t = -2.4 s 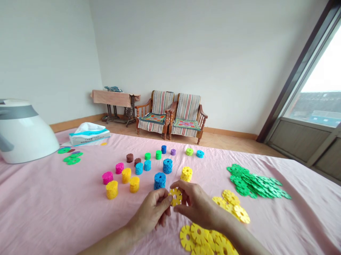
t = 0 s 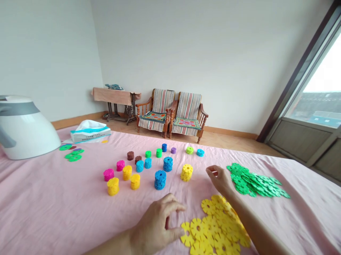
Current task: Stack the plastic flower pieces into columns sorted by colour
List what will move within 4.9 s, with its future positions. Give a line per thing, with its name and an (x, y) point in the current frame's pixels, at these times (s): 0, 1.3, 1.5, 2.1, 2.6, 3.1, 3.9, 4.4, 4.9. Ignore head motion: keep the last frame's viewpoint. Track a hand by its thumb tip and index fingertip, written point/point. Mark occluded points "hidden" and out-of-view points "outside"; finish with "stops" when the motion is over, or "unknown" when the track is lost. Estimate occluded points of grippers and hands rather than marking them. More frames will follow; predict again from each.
yellow flower disc: (187, 233) (185, 174) (189, 165) (189, 167) (189, 166) (189, 166) hidden hidden hidden
yellow flower disc: (198, 228) (198, 228) (198, 228) (198, 228) (198, 228) (198, 218) (188, 166) stops
left hand: (184, 233)/(186, 214) (183, 182)/(185, 173) (187, 170)/(189, 162) (188, 170)/(189, 164) (195, 211)/(202, 203) (198, 229)/(205, 214) (189, 171)/(189, 165) (200, 197)/(201, 191) outside/(219, 249)
right hand: (208, 170)/(206, 172) (211, 173)/(207, 175) (211, 174)/(208, 175) (211, 174)/(208, 175) (211, 174)/(208, 175) (211, 174)/(208, 175) (211, 174)/(208, 175) (218, 164)/(212, 166) (234, 194)/(228, 186)

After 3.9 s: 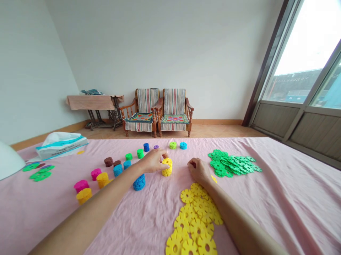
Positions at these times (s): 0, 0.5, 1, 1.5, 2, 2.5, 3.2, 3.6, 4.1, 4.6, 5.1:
yellow flower disc: hidden (174, 248) (174, 248) (168, 234) (154, 208) (154, 208) (148, 208) hidden hidden hidden hidden
yellow flower disc: hidden hidden hidden hidden hidden (190, 185) (171, 189) (160, 192) (163, 178) (168, 162) (167, 164)
left hand: (167, 167)/(167, 161) (173, 191)/(175, 185) outside/(189, 236) (168, 231)/(177, 232) (157, 211)/(165, 199) (158, 211)/(165, 202) (160, 199)/(162, 199) (156, 190)/(154, 201) (153, 186)/(155, 197) (153, 187)/(155, 199) (153, 188)/(156, 200)
right hand: (191, 165)/(189, 167) (195, 154)/(191, 158) (211, 180)/(207, 174) (202, 195)/(199, 185) (180, 197)/(174, 191) (192, 190)/(190, 185) (174, 190)/(175, 188) (161, 206)/(157, 188) (162, 186)/(163, 174) (166, 165)/(169, 159) (166, 166)/(169, 159)

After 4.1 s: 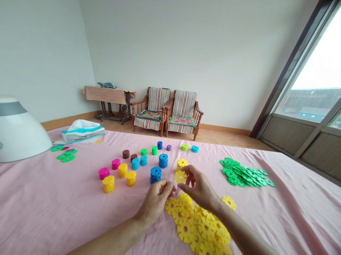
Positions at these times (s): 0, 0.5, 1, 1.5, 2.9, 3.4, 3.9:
yellow flower disc: (181, 176) (183, 162) stops
yellow flower disc: (171, 206) (171, 206) (171, 206) (171, 204) (176, 188) (176, 188) hidden
yellow flower disc: hidden hidden hidden hidden (176, 218) (173, 196) (177, 188)
left hand: (175, 182)/(175, 192) (175, 183)/(175, 195) (174, 183)/(175, 195) (175, 201)/(181, 191) (175, 236)/(181, 210) (172, 206)/(175, 196) (174, 191)/(177, 188)
right hand: (180, 183)/(182, 172) (182, 165)/(184, 159) (182, 165)/(184, 159) (196, 200)/(193, 190) (202, 172)/(200, 175) stops

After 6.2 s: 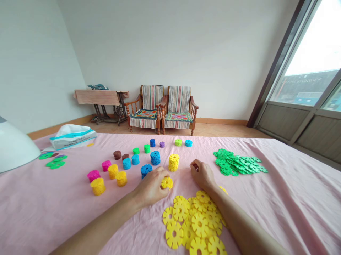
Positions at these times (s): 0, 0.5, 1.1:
left hand: (165, 187)/(169, 184) (165, 189)/(172, 185) (179, 227)/(184, 209)

